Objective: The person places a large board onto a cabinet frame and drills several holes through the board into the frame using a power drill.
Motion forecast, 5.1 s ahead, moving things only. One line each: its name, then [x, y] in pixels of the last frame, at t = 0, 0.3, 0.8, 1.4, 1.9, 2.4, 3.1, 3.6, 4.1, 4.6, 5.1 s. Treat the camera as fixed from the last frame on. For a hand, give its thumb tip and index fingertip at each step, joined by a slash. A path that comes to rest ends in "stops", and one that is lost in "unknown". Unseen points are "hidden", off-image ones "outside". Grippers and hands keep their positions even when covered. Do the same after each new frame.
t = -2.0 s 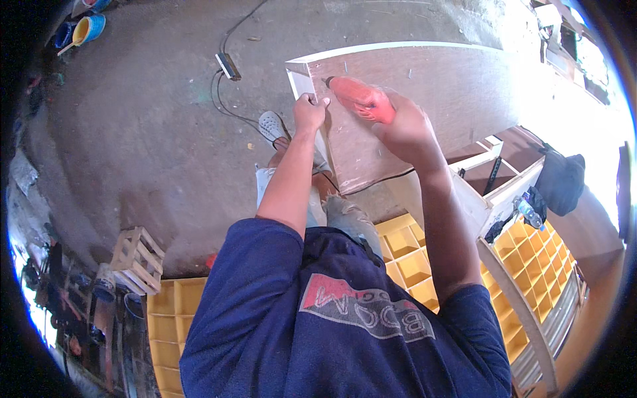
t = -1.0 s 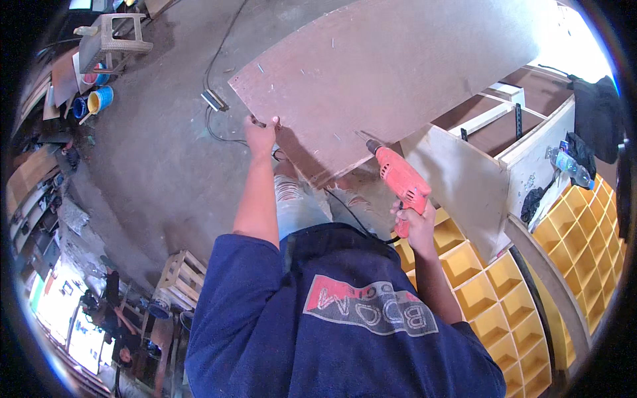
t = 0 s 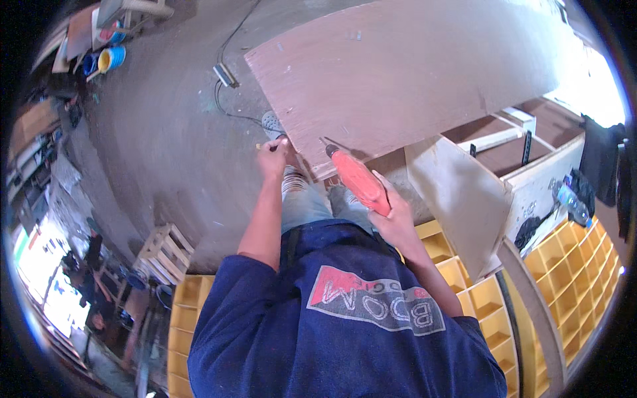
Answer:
red corded power drill: [359, 181] [332, 165] [317, 154] [317, 153] [311, 153] [338, 169] [355, 189] [357, 181] [350, 182] [340, 178] [338, 169]
left hand: [283, 139]/[281, 141] [291, 126]/[287, 129] [298, 124]/[294, 128] [302, 126]/[299, 130] [301, 125]/[298, 129] [297, 131]/[296, 135] [331, 142]/[330, 148] [297, 133]/[302, 137] [297, 131]/[302, 135] [296, 130]/[303, 135] [294, 128]/[302, 130]
right hand: [375, 210]/[379, 172] [351, 194]/[348, 152] [338, 179]/[331, 140] [335, 178]/[327, 138] [328, 175]/[324, 139] [354, 204]/[350, 170] [369, 219]/[366, 191] [371, 218]/[371, 185] [365, 218]/[367, 181] [361, 207]/[357, 171] [356, 200]/[354, 162]

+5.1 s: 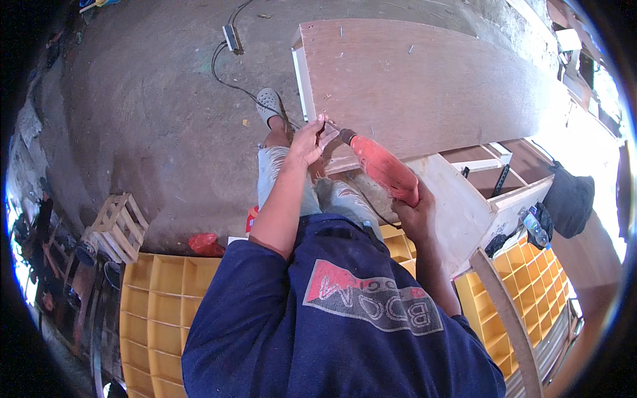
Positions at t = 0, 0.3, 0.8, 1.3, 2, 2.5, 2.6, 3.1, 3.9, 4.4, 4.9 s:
red corded power drill: [384, 169] [370, 164] [359, 155] [361, 146] [351, 145] [370, 147] [376, 158] [428, 217] [413, 230] [400, 233] [338, 249]
left hand: [321, 114]/[329, 118] [323, 113]/[329, 113] [320, 118]/[319, 121] [325, 120]/[317, 115] [324, 120]/[316, 116] [324, 113]/[315, 111] [323, 110]/[314, 110] [316, 104]/[305, 104] [310, 85]/[302, 87] [313, 86]/[305, 89] [317, 81]/[316, 84]
right hand: [398, 201]/[400, 167] [385, 194]/[389, 158] [374, 181]/[378, 147] [379, 170]/[381, 137] [361, 167]/[365, 141] [383, 177]/[384, 147] [388, 190]/[393, 159] [422, 244]/[434, 224] [406, 249]/[421, 232] [391, 255]/[408, 237] [319, 273]/[342, 258]

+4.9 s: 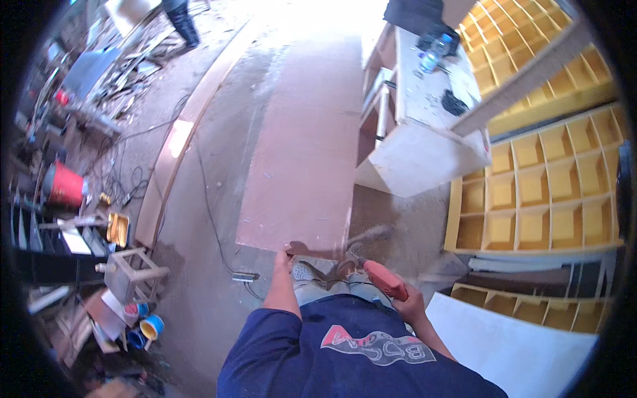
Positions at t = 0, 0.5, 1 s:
red corded power drill: [384, 280] [381, 317] [454, 347]
left hand: [286, 243]/[290, 244] [287, 270]/[279, 262] [327, 348]/[323, 339]
right hand: [395, 300]/[396, 278] [384, 336]/[389, 317] [428, 378]/[444, 353]

